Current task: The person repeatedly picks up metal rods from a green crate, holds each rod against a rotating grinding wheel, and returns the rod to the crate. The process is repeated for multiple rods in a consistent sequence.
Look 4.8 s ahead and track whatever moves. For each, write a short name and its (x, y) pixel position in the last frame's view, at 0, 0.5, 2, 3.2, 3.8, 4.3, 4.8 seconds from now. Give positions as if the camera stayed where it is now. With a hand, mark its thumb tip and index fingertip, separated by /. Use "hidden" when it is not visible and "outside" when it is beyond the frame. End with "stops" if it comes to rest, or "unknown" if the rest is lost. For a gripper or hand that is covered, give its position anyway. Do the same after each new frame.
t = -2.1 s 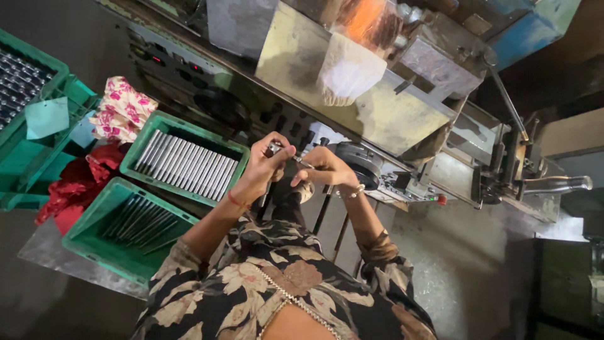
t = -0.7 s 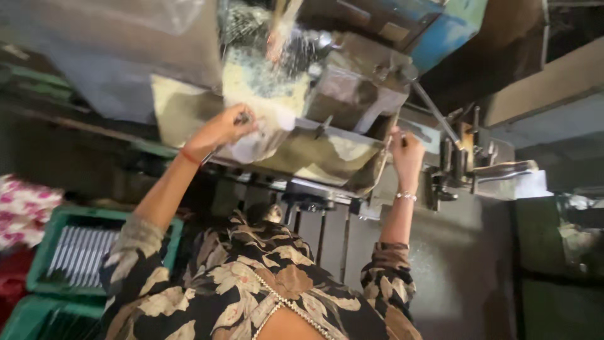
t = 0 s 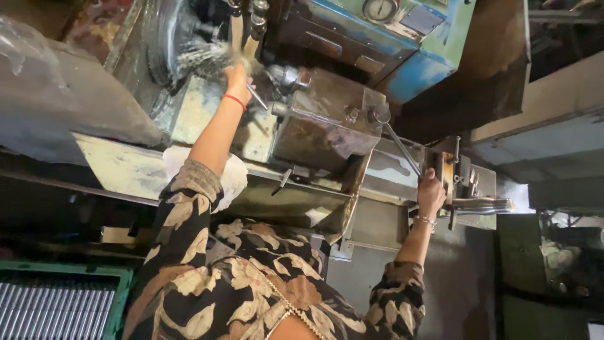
steel rod: (252, 93) (247, 93) (249, 59) (238, 59) stops
steel rod: hidden hidden (261, 57) (226, 60) (228, 69) (186, 143) (69, 277)
ring clamp with screw: hidden hidden (224, 38) (214, 49) (213, 50) (213, 50) hidden
ring clamp with screw: hidden hidden (242, 35) (199, 55) (200, 57) (186, 136) (72, 272)
left hand: (243, 45)/(240, 51) (241, 45)/(239, 52) (259, 42)/(244, 28) (232, 39)/(210, 31) (225, 25)/(212, 30) (213, 144)/(197, 159) (88, 272)/(68, 270)
right hand: (432, 165)/(428, 178) (436, 167)/(431, 180) (439, 165)/(433, 173) (429, 175)/(425, 187) (422, 208)/(411, 212) (339, 255)/(340, 252) (185, 253)/(185, 255)

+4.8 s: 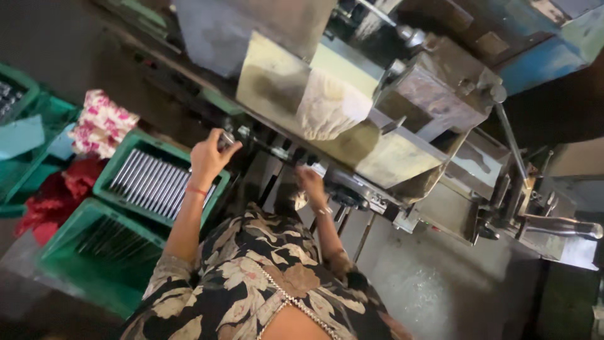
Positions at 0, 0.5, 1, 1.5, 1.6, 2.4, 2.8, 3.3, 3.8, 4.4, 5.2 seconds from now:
steel rod: (225, 142) (153, 183) (148, 195) (164, 211) (143, 210) hidden hidden hidden hidden hidden hidden
steel rod: hidden hidden hidden hidden hidden (125, 267) (114, 258) (207, 204) (215, 231) (208, 226) (198, 250)
ring clamp with screw: (227, 139) (154, 180) (147, 194) (146, 175) (160, 168) (244, 203) (241, 202) (211, 191) (227, 212) (217, 209) (222, 226)
left hand: (239, 143)/(224, 137) (167, 167)/(167, 185) (163, 176)/(159, 196) (170, 198)/(174, 201) (154, 191)/(152, 190) (134, 269)/(127, 255) (107, 244)/(99, 240) (212, 203)/(205, 179) (233, 228)/(227, 207) (233, 216)/(227, 211) (237, 228)/(234, 227)
right hand: (296, 163)/(292, 166) (187, 169)/(185, 180) (168, 182)/(167, 181) (166, 172)/(165, 169) (185, 169)/(183, 165) (258, 203)/(258, 200) (254, 206)/(254, 202) (229, 200)/(229, 193) (252, 199)/(248, 214) (234, 226)/(247, 220) (232, 264)/(234, 266)

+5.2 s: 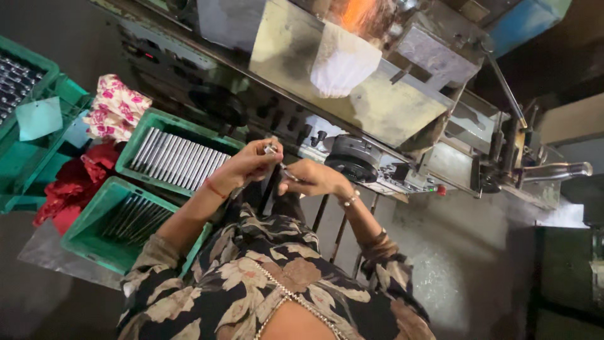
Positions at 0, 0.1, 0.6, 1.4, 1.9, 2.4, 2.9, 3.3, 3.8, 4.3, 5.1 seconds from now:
steel rod: (251, 174) (267, 148) (255, 170) (249, 183) (260, 173) (283, 154) (310, 125) (362, 63) (374, 8) (367, 9) outside
ring clamp with screw: (271, 150) (273, 131) (263, 135) (272, 155) (284, 150) (301, 125) (333, 98) (389, 24) hidden hidden outside
small hex key: (291, 176) (291, 174) (291, 165) (292, 178) (302, 174) (336, 146) (364, 116) hidden hidden hidden hidden
left hand: (285, 149)/(281, 151) (291, 127)/(285, 131) (275, 138)/(269, 139) (282, 159)/(277, 162) (296, 156)/(291, 156) (319, 125)/(312, 128) (356, 96)/(350, 97) (411, 10)/(406, 12) outside outside outside
right hand: (283, 186)/(283, 190) (249, 199)/(247, 203) (282, 172)/(294, 185) (285, 189)/(286, 189) (294, 184)/(290, 188) (320, 151)/(313, 154) (350, 122)/(358, 127) (457, 64)/(455, 74) (539, 85)/(529, 97) (538, 94)/(525, 111) (545, 89)/(531, 99)

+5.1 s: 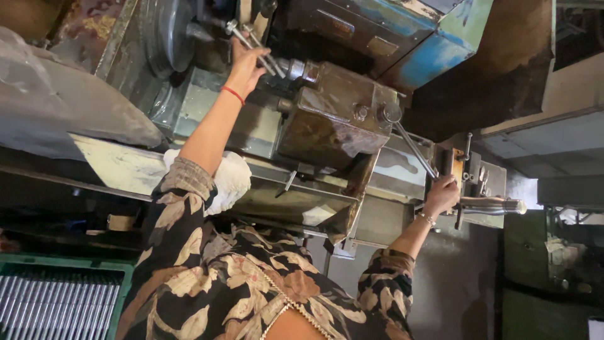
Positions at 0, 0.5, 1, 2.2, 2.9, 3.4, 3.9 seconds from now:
steel rod: (266, 55) (249, 68) (227, 55) (232, 55) (239, 61) (150, 164) (34, 304)
steel rod: (254, 52) (244, 62) (241, 53) stops
ring clamp with screw: (248, 30) (231, 48) (202, 49) (205, 49) (219, 44) (149, 165) (36, 298)
ring clamp with screw: (232, 27) (221, 44) (218, 41) (217, 39) (211, 40) stops
left hand: (269, 42)/(251, 23) (256, 47)/(238, 34) (240, 33)/(215, 28) (237, 28)/(219, 24) (236, 23)/(225, 27) (167, 172)/(164, 187) (50, 291)/(38, 302)
right hand: (453, 171)/(443, 176) (456, 169)/(447, 179) (449, 173)/(444, 179) (431, 182)/(433, 190) (393, 240)/(387, 247) (345, 257)/(339, 258) (174, 258)/(176, 255)

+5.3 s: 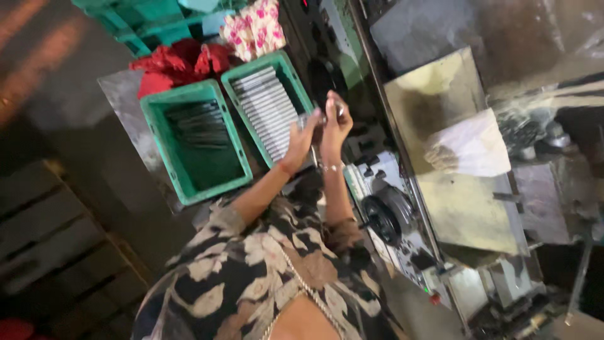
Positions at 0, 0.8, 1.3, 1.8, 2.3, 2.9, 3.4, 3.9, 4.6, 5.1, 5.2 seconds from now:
steel rod: (309, 140) (285, 119) (281, 141) (258, 81) hidden hidden hidden hidden hidden hidden hidden
steel rod: hidden hidden hidden hidden (215, 145) (226, 142) (346, 163) (358, 178) (350, 184) (366, 194) (372, 196)
ring clamp with screw: (307, 120) (291, 113) (320, 102) (365, 160) (356, 177) (353, 181) (359, 160) (374, 173) (382, 176) (386, 185) (391, 188)
left hand: (315, 110)/(315, 121) (303, 107)/(296, 123) (300, 117)/(294, 110) (264, 93)/(270, 77) (220, 147)/(221, 125) (240, 141)/(231, 129) (352, 167)/(363, 151) (372, 179)/(376, 169) (388, 188)/(383, 185) (401, 202)/(396, 195) (406, 205)/(400, 199)
right hand: (326, 100)/(325, 94) (322, 115)/(310, 115) (340, 114)/(338, 110) (375, 172)/(373, 169) (366, 191)/(365, 188) (363, 193)/(362, 190) (369, 179)/(370, 173) (385, 197)/(387, 191) (382, 204)/(389, 206) (392, 210)/(394, 209) (394, 212)/(395, 210)

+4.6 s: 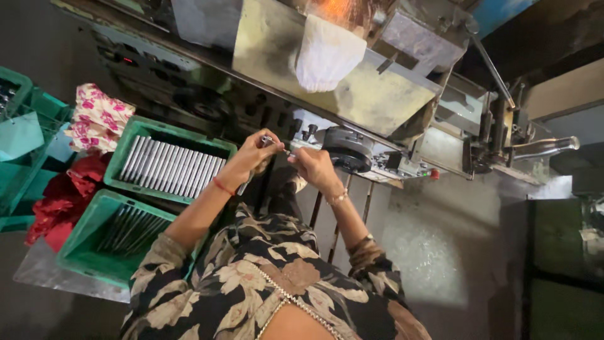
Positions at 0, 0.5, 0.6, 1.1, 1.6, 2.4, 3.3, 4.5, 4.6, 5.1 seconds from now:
steel rod: (252, 170) (266, 167) (270, 164) (274, 160) (278, 156) (340, 56) outside outside outside outside
ring clamp with screw: (269, 142) (276, 146) (281, 144) (292, 134) (294, 125) (355, 20) hidden outside outside outside
small hex key: hidden hidden hidden (319, 164) (329, 153) hidden hidden hidden hidden hidden
long metal tailstock lever: (494, 73) (494, 73) (494, 73) (494, 73) (494, 73) (494, 73) (487, 62) (487, 72) (489, 72) (485, 67)
left hand: (281, 146)/(277, 147) (295, 148)/(289, 146) (299, 147)/(293, 146) (303, 139)/(299, 138) (310, 129)/(304, 130) (368, 17)/(361, 22) outside outside outside outside
right hand: (291, 160)/(297, 158) (300, 159)/(302, 156) (302, 159)/(305, 156) (303, 168)/(300, 175) (313, 154)/(308, 163) (439, 68)/(443, 73) (521, 71)/(513, 89) (523, 80)/(515, 92) (524, 80)/(515, 92) (514, 78)/(510, 89)

